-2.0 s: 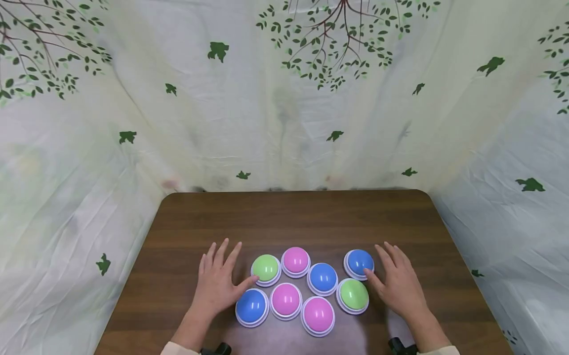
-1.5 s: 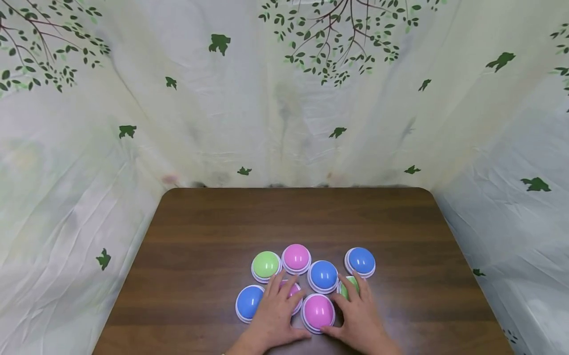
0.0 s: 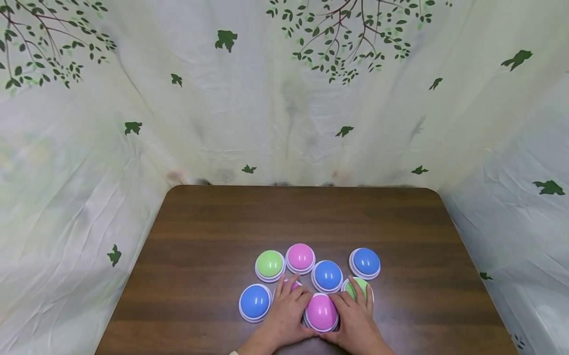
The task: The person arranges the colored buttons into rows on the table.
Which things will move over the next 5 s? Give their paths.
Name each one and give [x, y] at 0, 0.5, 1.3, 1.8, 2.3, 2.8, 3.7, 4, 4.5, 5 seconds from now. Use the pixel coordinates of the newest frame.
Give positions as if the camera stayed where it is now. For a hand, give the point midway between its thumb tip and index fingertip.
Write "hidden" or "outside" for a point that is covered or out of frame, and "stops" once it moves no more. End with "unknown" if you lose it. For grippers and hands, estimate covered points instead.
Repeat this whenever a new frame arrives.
pink dome button: [321, 313] [317, 302] [285, 249] [275, 230] stops
pink dome button: [300, 258] [300, 258] [300, 258] [300, 258] [300, 258] [300, 258] [299, 257] [304, 245] [309, 228] [310, 228]
left hand: [307, 314] [305, 304] [273, 252] [263, 233] [262, 232] [255, 233] [288, 261] [292, 248] [295, 232] [293, 230]
right hand: [314, 315] [312, 306] [280, 250] [272, 232] [267, 232] [279, 233] [292, 258] [298, 247] [301, 229] [304, 228]

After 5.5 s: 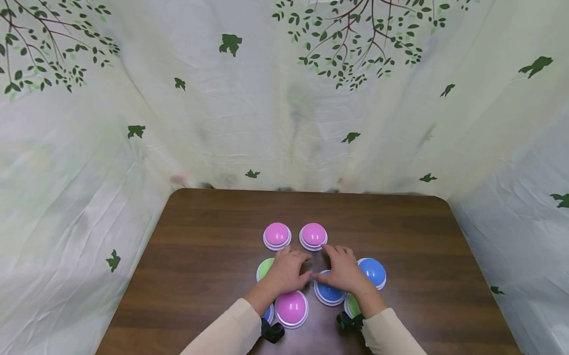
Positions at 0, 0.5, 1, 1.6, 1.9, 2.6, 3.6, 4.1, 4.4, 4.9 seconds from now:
blue dome button: [330, 288] [330, 287] [330, 284] [349, 243] [352, 236] stops
green dome button: [269, 271] [269, 271] [269, 271] [269, 271] [269, 271] [269, 271] [274, 273] [268, 271] [248, 253] [239, 231]
left hand: [303, 265] [317, 288] [317, 284] [333, 242] [334, 237] [332, 243] [265, 273] [258, 275] [240, 258] [229, 236]
right hand: [310, 260] [326, 289] [325, 286] [343, 245] [347, 236] [348, 238] [277, 275] [266, 275] [248, 253] [238, 233]

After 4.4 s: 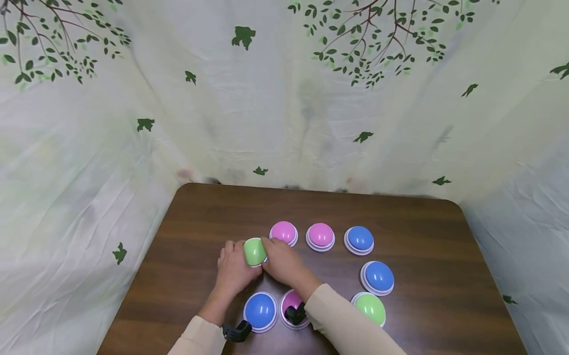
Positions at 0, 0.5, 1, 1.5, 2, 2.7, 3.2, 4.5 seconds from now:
green dome button: [255, 251] [246, 228] stops
blue dome button: [260, 312] [260, 312] [260, 312] [260, 312] [260, 311] [250, 296] [235, 271] [236, 274]
left hand: [246, 256] [236, 232] [234, 235] [233, 241] [246, 304] [240, 300] [225, 273] [283, 313]
right hand: [255, 251] [245, 230] [246, 234] [247, 247] [259, 308] [251, 297] [236, 272] [295, 314]

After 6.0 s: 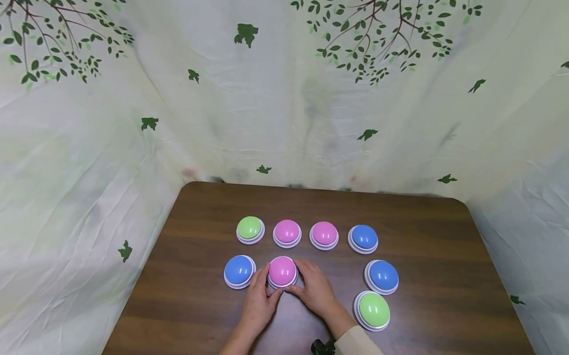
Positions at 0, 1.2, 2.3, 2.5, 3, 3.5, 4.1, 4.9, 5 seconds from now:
green dome button: [373, 311] [373, 311] [360, 303] [341, 291] [324, 277] stops
left hand: [267, 276] [323, 320] [341, 302] [324, 291] [306, 281] [305, 282] [311, 286] [357, 295] [360, 291]

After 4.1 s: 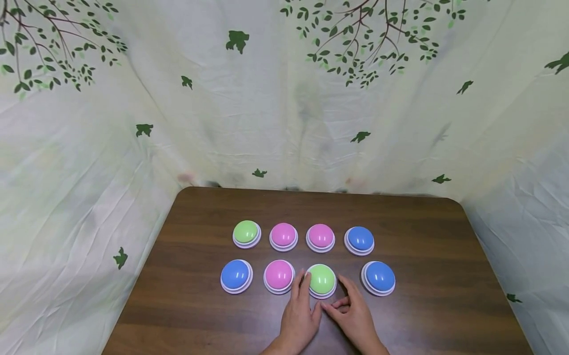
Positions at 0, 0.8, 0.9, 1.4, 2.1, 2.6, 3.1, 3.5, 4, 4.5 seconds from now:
blue dome button: [379, 277] [379, 277] [379, 278] [378, 278] [362, 287] stops
left hand: [308, 288] [354, 296] [356, 292] [358, 290] [345, 298] [344, 301] [267, 292] [229, 282] stops
right hand: [323, 291] [374, 284] [373, 281] [372, 281] [357, 289] [358, 287] [375, 257] [363, 242] [352, 240] [354, 240]

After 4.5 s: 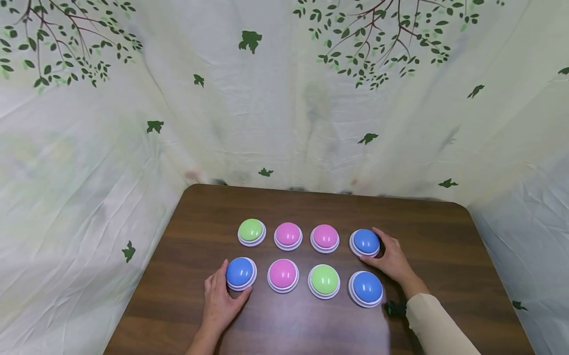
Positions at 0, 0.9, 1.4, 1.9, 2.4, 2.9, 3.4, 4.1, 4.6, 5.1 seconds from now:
left hand: [231, 276] [273, 280] [272, 277] [272, 278] [271, 279] [268, 274] [236, 233] [242, 233] [242, 233] [224, 240]
right hand: [359, 242] [362, 287] [360, 288] [362, 288] [362, 288] [371, 278] [375, 246] [361, 245] [361, 245] [372, 248]

